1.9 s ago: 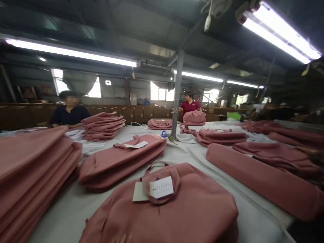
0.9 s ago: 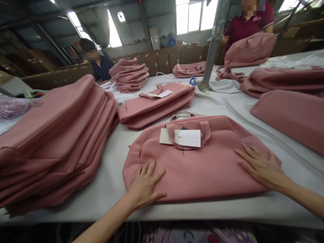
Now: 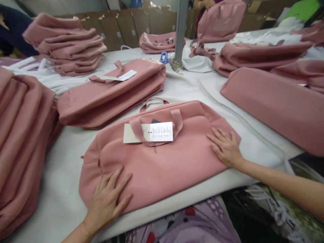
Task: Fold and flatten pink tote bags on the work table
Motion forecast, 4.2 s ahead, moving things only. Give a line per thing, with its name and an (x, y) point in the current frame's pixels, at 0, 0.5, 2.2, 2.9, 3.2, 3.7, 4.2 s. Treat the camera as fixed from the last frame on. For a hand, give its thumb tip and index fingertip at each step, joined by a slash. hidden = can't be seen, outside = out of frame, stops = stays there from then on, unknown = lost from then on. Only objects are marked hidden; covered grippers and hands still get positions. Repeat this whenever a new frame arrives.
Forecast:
pink tote bag with tags: (159, 155) (154, 164) (163, 167) (164, 173) (167, 173) (177, 170) (173, 170)
left hand: (128, 192)/(130, 175) (116, 188)/(102, 173) unknown
right hand: (212, 145)/(207, 136) (226, 140)/(235, 130) (240, 160)/(251, 155) (238, 157)/(249, 152) (240, 158)/(246, 146) (210, 199)/(199, 176) (209, 202)/(197, 175)

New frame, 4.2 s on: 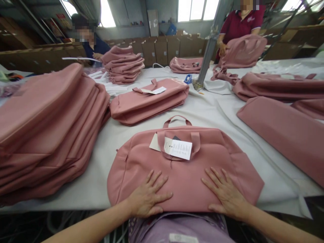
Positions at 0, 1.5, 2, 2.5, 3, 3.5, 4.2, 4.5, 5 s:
pink tote bag with tags: (183, 170) hidden (174, 142) (174, 147) (176, 148) (176, 156) (178, 144) (189, 141) (190, 145)

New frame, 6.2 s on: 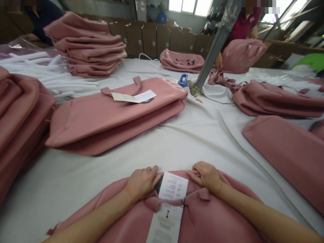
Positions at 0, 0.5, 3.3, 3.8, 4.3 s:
pink tote bag with tags: (172, 215) (170, 221) hidden (174, 200) outside
left hand: (161, 173)/(155, 174) (159, 222)/(152, 185) unknown
right hand: (190, 171)/(196, 174) (211, 174)/(202, 167) unknown

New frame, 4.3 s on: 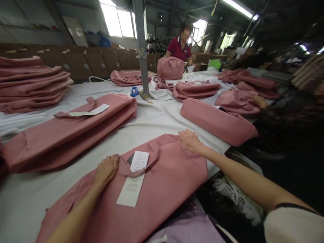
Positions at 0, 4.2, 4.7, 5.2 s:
pink tote bag with tags: (139, 192) (135, 168) (141, 185) (112, 156)
left hand: (118, 158)/(118, 158) (58, 242)/(60, 220) (62, 233)/(57, 223) outside

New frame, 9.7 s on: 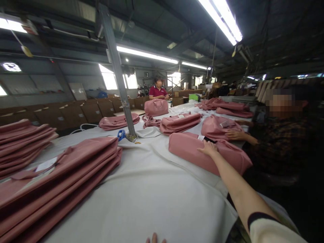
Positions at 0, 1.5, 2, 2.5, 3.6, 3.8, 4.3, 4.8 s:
pink tote bag with tags: (208, 153) outside outside outside outside (141, 216) outside outside
right hand: (199, 148)/(205, 142) (171, 206)/(169, 192) (192, 196)/(190, 186) (193, 197)/(192, 186) (187, 210)/(183, 192) (172, 226)/(181, 191) unknown

